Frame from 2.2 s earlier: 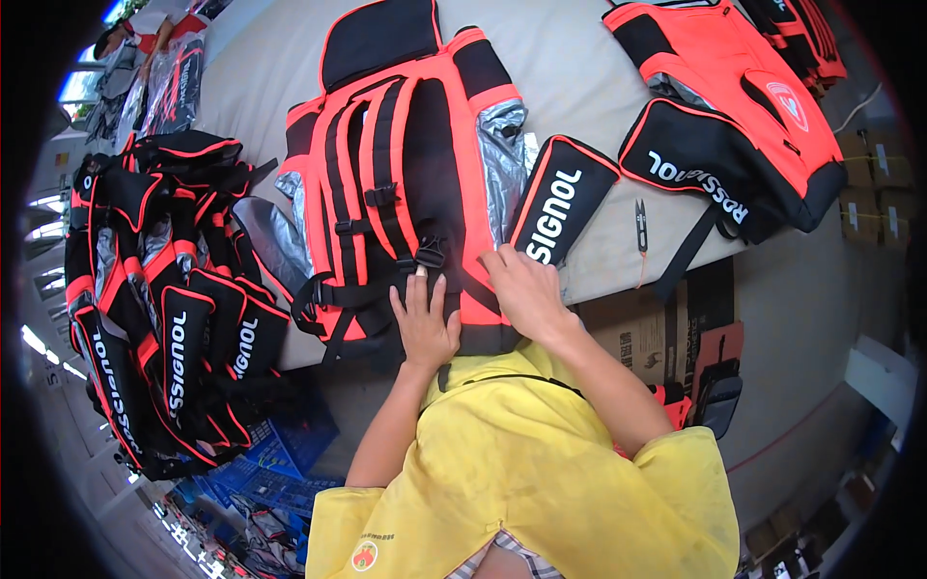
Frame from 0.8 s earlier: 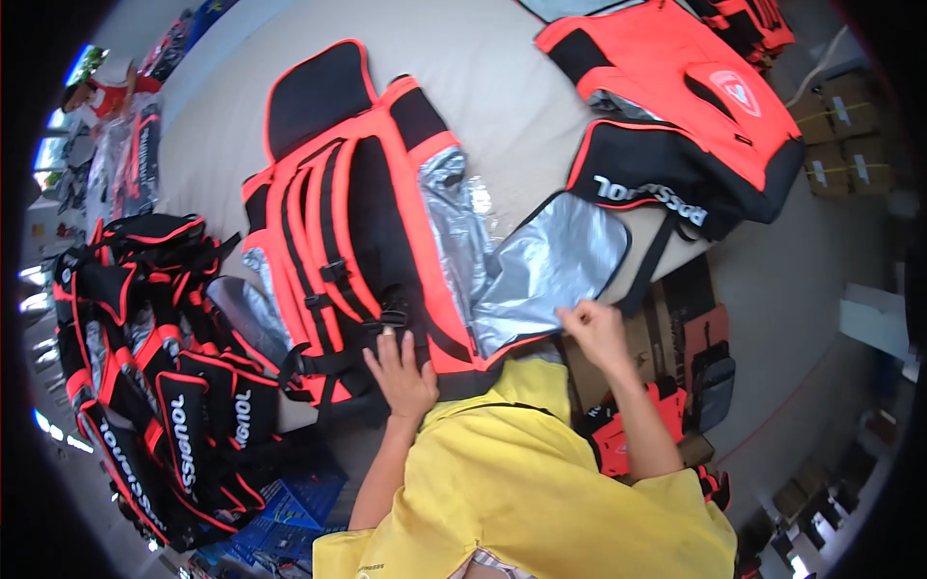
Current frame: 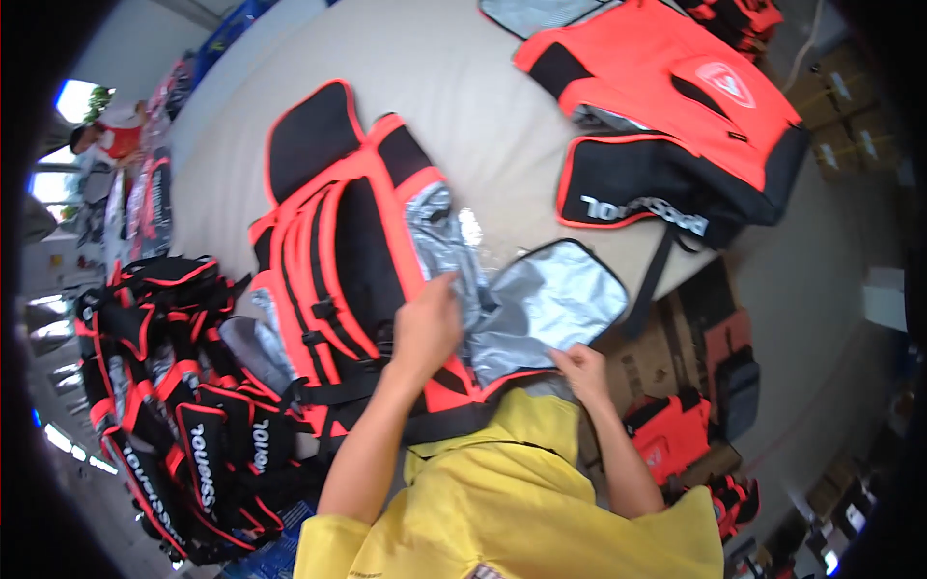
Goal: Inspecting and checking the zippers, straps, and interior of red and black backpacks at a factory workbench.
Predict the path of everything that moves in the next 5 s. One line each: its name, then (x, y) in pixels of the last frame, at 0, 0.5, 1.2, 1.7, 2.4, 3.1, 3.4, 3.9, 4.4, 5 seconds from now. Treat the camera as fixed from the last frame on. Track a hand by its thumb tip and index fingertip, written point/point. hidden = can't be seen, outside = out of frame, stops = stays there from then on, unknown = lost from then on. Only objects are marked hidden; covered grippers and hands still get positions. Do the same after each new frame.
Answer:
red and black Rossignol backpack: (369, 282) (365, 278) (322, 342) (333, 324) (350, 312) (325, 322) (327, 320) (245, 384) (294, 334) (309, 304)
left hand: (449, 301)/(449, 280) (451, 268)/(430, 272) (314, 320)/(315, 316) (365, 287)/(365, 281) (360, 447)/(335, 433) (331, 421)/(317, 405) (338, 416)/(322, 395) (340, 439)/(329, 420) (407, 450)/(412, 431) (273, 360)/(275, 348)
right hand: (551, 354)/(559, 365) (548, 381)/(562, 394) (502, 461)/(528, 467) (515, 443)/(542, 461) (426, 271)/(418, 239) (483, 370)/(480, 339) (484, 353)/(486, 323) (196, 372)/(142, 367) (345, 467)/(325, 457) (434, 250)/(439, 217)

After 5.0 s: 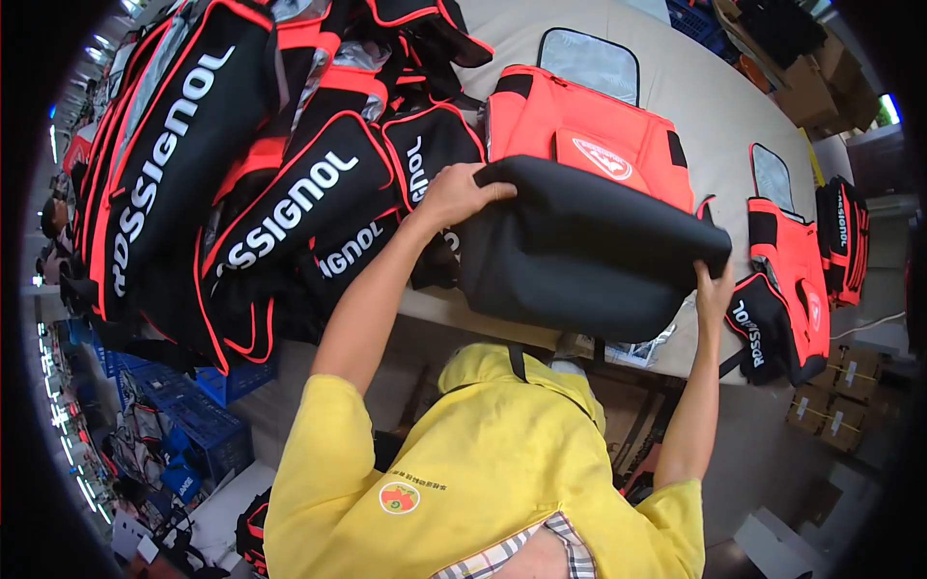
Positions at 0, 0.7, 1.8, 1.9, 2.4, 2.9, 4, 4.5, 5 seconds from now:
red and black Rossignol backpack: (587, 195) (587, 187) (582, 198) (582, 193) (597, 215) (586, 199) (599, 204) (583, 204) (581, 183)
left hand: (511, 195)/(493, 185) (454, 247)/(466, 220) (538, 319)/(502, 244) (529, 315)/(493, 249) (525, 280)/(515, 231) (569, 354)/(585, 313) (563, 288)/(545, 293) (565, 206)/(563, 198) (592, 185)/(588, 175)
right hand: (694, 258)/(707, 245) (640, 294)/(647, 278) (620, 198)/(629, 185) (624, 316)/(622, 279) (618, 388)/(606, 365) (576, 219)/(575, 211) (571, 340)/(579, 329) (571, 276)/(579, 276) (578, 226)/(579, 232)

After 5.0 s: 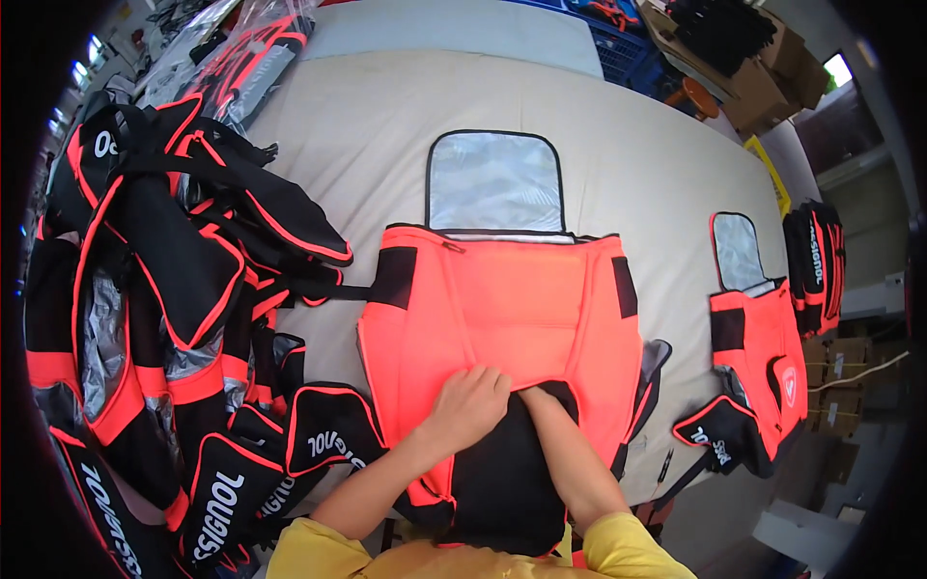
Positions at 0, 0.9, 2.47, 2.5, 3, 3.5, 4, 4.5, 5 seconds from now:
red and black Rossignol backpack: (500, 362) (510, 357) (507, 401) (505, 401) (507, 395) (513, 392) (517, 411) (510, 407) (518, 390)
left hand: (505, 396)/(498, 388) (482, 343)/(471, 308) (529, 424)/(507, 417) (529, 416)/(507, 410) (505, 396)/(484, 393) (501, 381)/(486, 383) (443, 422)/(443, 411) (446, 407)/(447, 395) (430, 406)/(439, 391)
right hand: (507, 394)/(509, 396) (463, 261)/(464, 257) (539, 430)/(566, 432) (537, 424)/(564, 428) (519, 401)/(537, 409) (525, 406)/(546, 407) (579, 411)/(592, 396) (585, 397)/(597, 382) unknown

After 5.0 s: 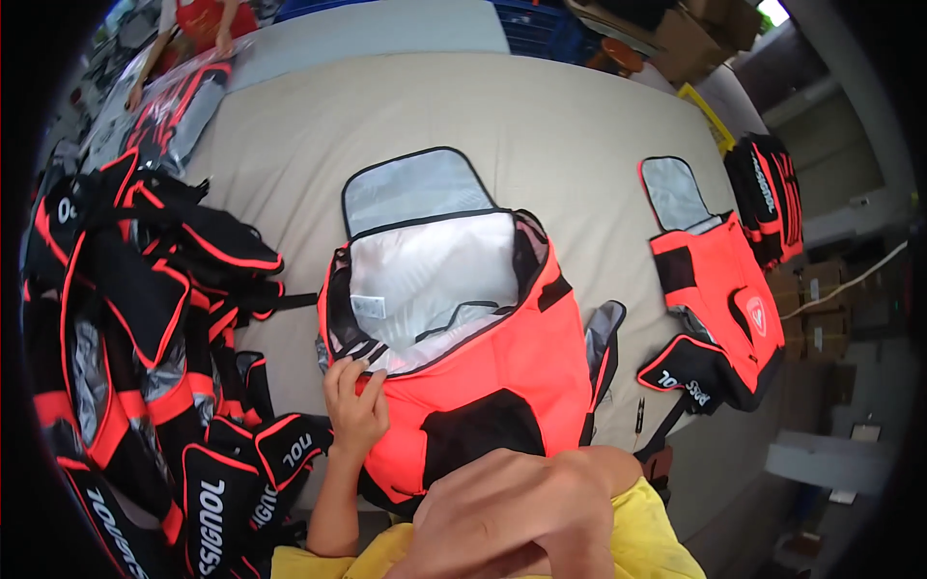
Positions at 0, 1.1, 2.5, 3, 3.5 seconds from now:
red and black Rossignol backpack: (456, 362) (455, 378) (469, 384) (457, 380) (469, 367)
left hand: (378, 391)/(381, 374) (378, 415)/(384, 386) (356, 427)/(357, 411) (328, 430)/(295, 419) (331, 390)/(319, 374)
right hand: outside (552, 378)/(554, 352) (551, 493)/(556, 483) (482, 452)/(488, 431) (490, 483)/(470, 469)

